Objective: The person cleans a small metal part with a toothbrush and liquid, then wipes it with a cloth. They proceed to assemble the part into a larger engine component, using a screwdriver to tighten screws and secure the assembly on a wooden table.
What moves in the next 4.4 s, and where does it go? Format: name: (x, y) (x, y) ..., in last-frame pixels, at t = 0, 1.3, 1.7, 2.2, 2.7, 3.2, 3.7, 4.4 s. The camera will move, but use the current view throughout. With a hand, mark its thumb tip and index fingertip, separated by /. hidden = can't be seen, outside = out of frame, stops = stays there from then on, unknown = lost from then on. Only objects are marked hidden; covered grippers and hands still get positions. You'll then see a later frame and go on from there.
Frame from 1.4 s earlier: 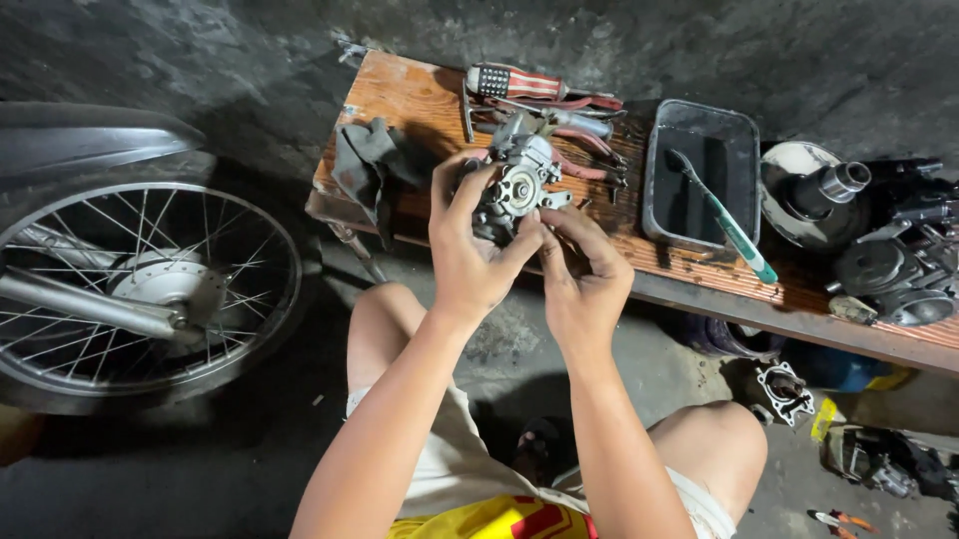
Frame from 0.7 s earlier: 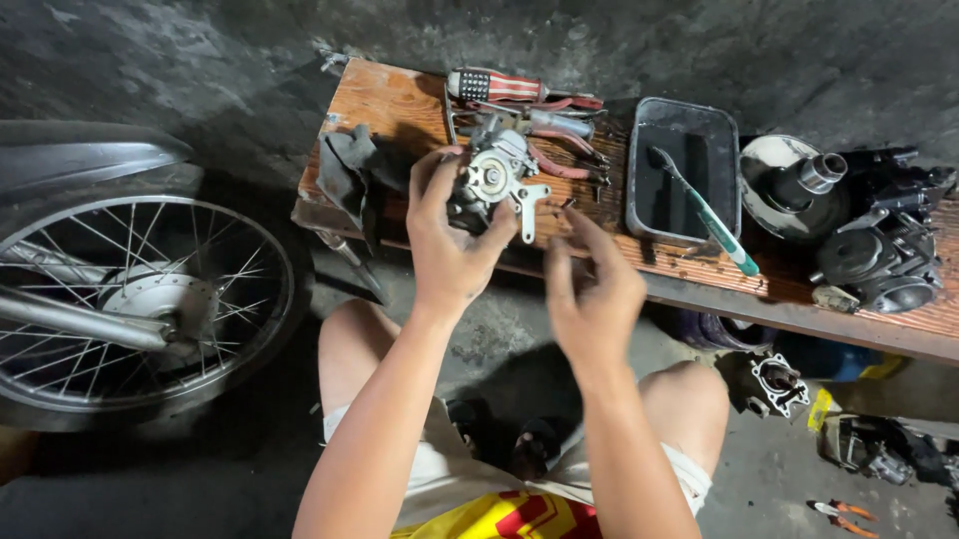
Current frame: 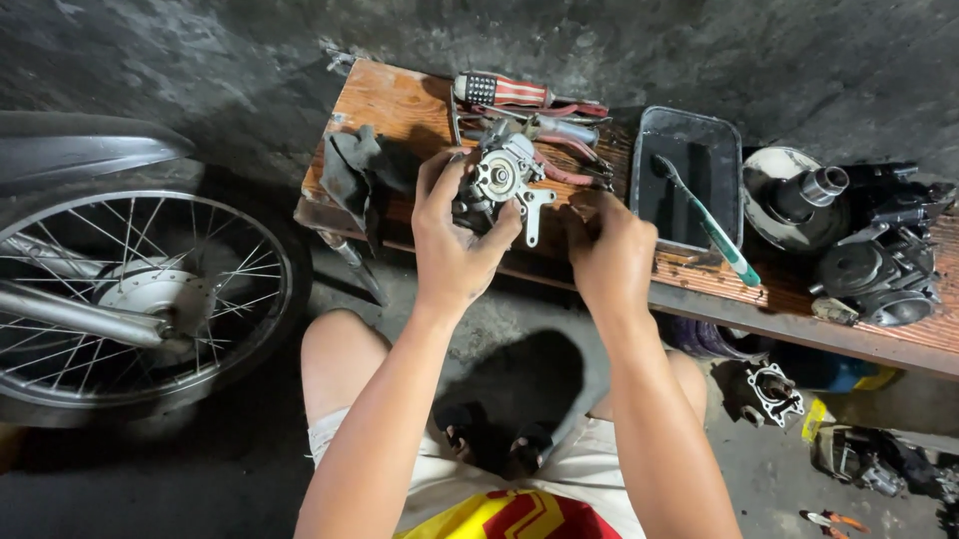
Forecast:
screwdriver with American flag handle: (512, 91) (512, 91) (512, 91) (512, 91) (502, 89) (501, 92) (656, 138) (658, 228)
small dark screw: (571, 205) (520, 203) (520, 200) (516, 203) hidden hidden hidden hidden
right hand: (571, 215)/(576, 208) (527, 209)/(524, 203) (528, 208)/(528, 207) (523, 212)/(529, 212) (496, 94)/(487, 44) (493, 107)/(485, 49) (687, 123)/(777, 50) (702, 243)/(757, 208)

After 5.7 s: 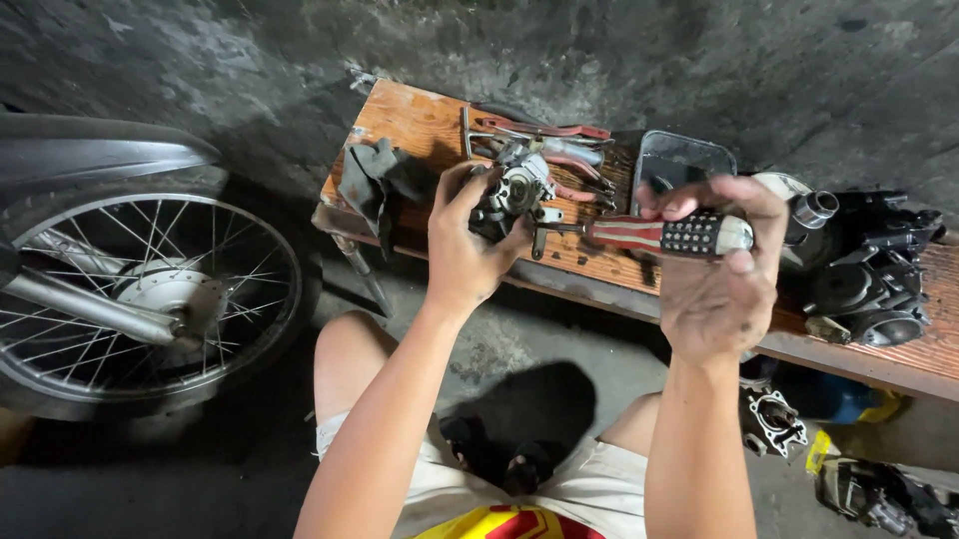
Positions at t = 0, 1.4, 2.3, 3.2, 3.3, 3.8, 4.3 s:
silver metal carburetor with bracket: (511, 192) (509, 188) (511, 190) (520, 193) (535, 188) (570, 186) (569, 191)
screwdriver with American flag handle: (644, 235) (620, 240) (633, 238) (650, 249) (665, 249) (683, 264) (683, 265)
left hand: (523, 227)/(502, 176) (522, 223)/(503, 173) (520, 224)/(501, 174) (530, 228)/(512, 169) (548, 227)/(538, 165) (578, 215)/(580, 165) (574, 219)/(581, 169)
right hand: (734, 254)/(728, 184) (644, 263)/(708, 225) (655, 237)/(702, 211) (705, 257)/(738, 237) (738, 253)/(751, 231) (725, 280)/(733, 267) (730, 294)/(739, 257)

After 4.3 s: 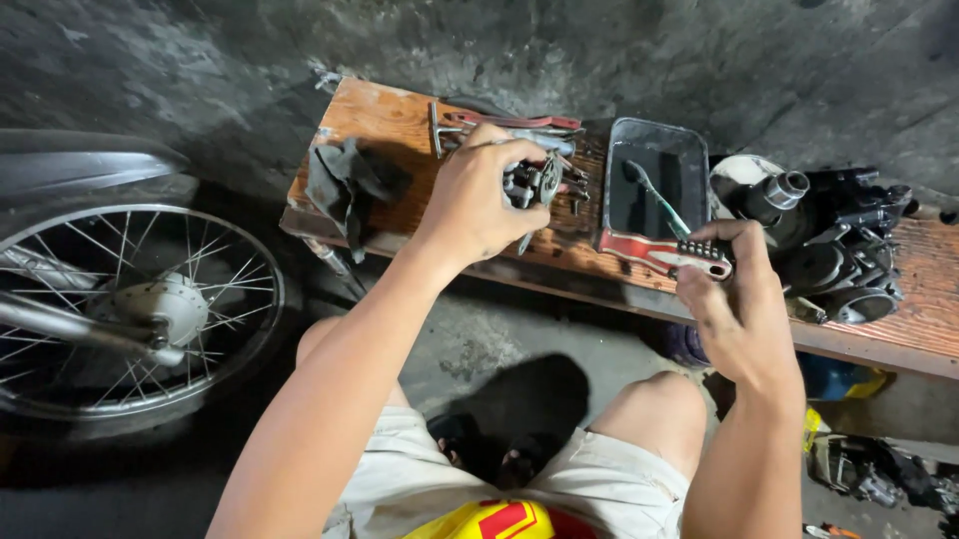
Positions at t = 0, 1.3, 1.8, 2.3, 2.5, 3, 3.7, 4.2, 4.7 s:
right hand: (693, 277)/(700, 240) (695, 242)/(690, 282) (710, 237)/(692, 267) (690, 275)/(699, 245) (701, 248)/(685, 260) (695, 238)/(692, 258) (676, 279)/(692, 245) (684, 268)/(674, 233) (676, 244)/(676, 257)

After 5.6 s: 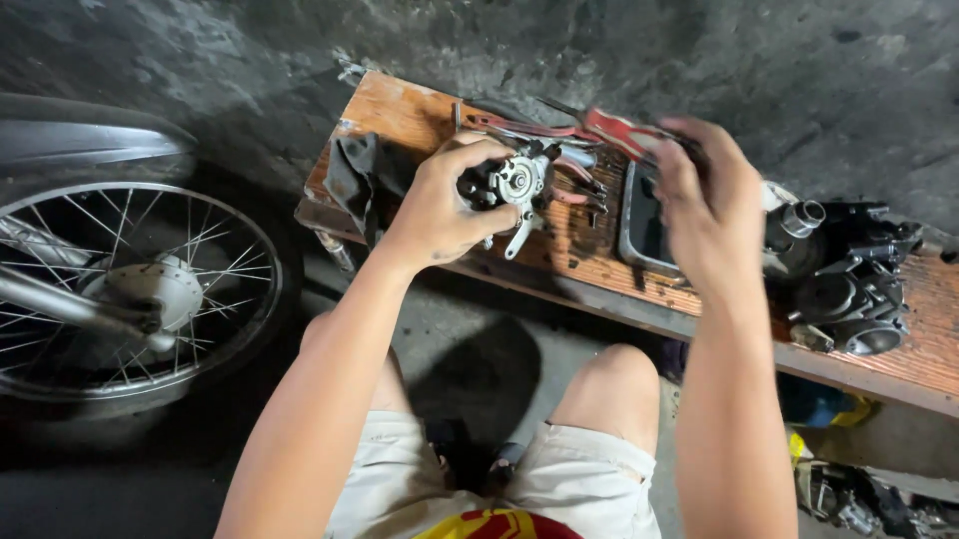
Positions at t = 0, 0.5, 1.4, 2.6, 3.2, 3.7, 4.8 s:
silver metal carburetor with bracket: (505, 183) (502, 175) (496, 163) (492, 167) (486, 166) (476, 161) (473, 176)
screwdriver with American flag handle: (625, 136) (546, 111) (544, 126) stops
small dark screw: hidden hidden hidden hidden (548, 228) (515, 196) (484, 194)
left hand: (520, 217)/(514, 160) (499, 212)/(498, 154) (509, 193)/(504, 152) (498, 197)/(488, 153) (495, 197)/(485, 144) (486, 188)/(462, 145) (475, 218)/(469, 158)
right hand: (671, 148)/(662, 127) (582, 139)/(579, 92) (560, 292)/(561, 273) (596, 241)/(607, 242) (553, 228)/(546, 225) (520, 210)/(525, 199) (483, 202)/(496, 199)

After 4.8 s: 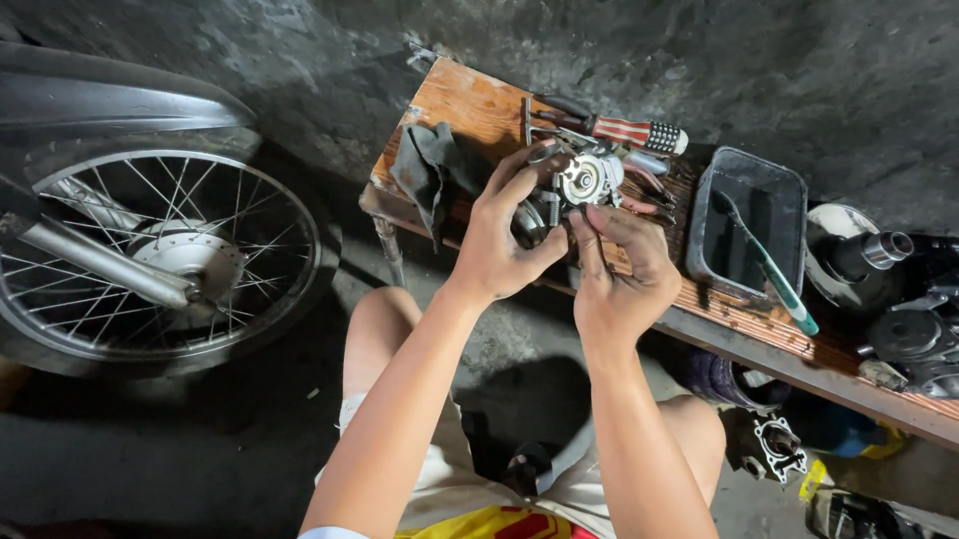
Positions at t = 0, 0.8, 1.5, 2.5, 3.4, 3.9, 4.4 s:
silver metal carburetor with bracket: (569, 187) (571, 186) (575, 187) (572, 196) (617, 217) stops
left hand: (564, 231)/(567, 169) (560, 231)/(569, 165) (561, 231)/(571, 167) (577, 239)/(579, 167) (655, 273)/(651, 176) (669, 267)/(625, 153) (644, 209)/(614, 162)
right hand: (575, 216)/(591, 215) (578, 214)/(579, 212) (597, 232)/(574, 208) (582, 226)/(596, 217) (642, 242)/(652, 231) (645, 232)/(657, 224) (650, 236)/(656, 221)

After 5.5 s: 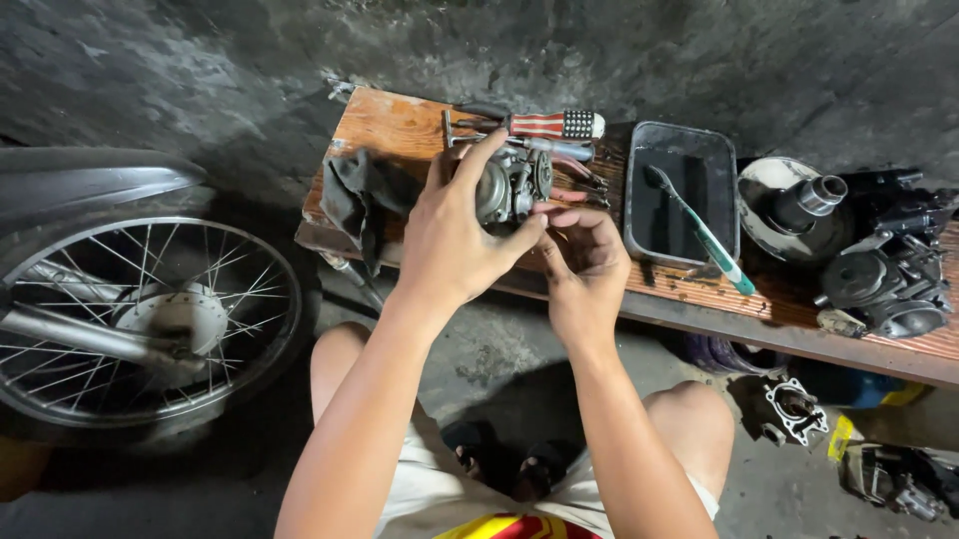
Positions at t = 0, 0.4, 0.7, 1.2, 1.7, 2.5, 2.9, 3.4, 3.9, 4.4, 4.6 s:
silver metal carburetor with bracket: (508, 186) (504, 185) (502, 184) (499, 192) (500, 204) (503, 218) stops
screwdriver with American flag handle: (539, 124) (539, 124) (539, 124) (542, 135) (650, 170) (619, 285) (611, 291) (614, 289) (606, 299) (616, 287) (619, 282)
left hand: (541, 229)/(505, 136) (527, 217)/(500, 150) (513, 214)/(496, 155) (513, 220)/(496, 164) (513, 231)/(494, 171) (520, 241)/(501, 185) (519, 242)/(502, 186) (519, 245)/(504, 189) stops
right hand: (533, 228)/(552, 221) (525, 231)/(564, 227) (571, 200)/(580, 184) (573, 159)/(589, 122) (701, 180)/(704, 161) (644, 303)/(651, 277) (635, 319)/(652, 292) (643, 316)/(665, 287) (625, 332)/(654, 307) (660, 308)/(661, 281) (664, 301)/(665, 289)

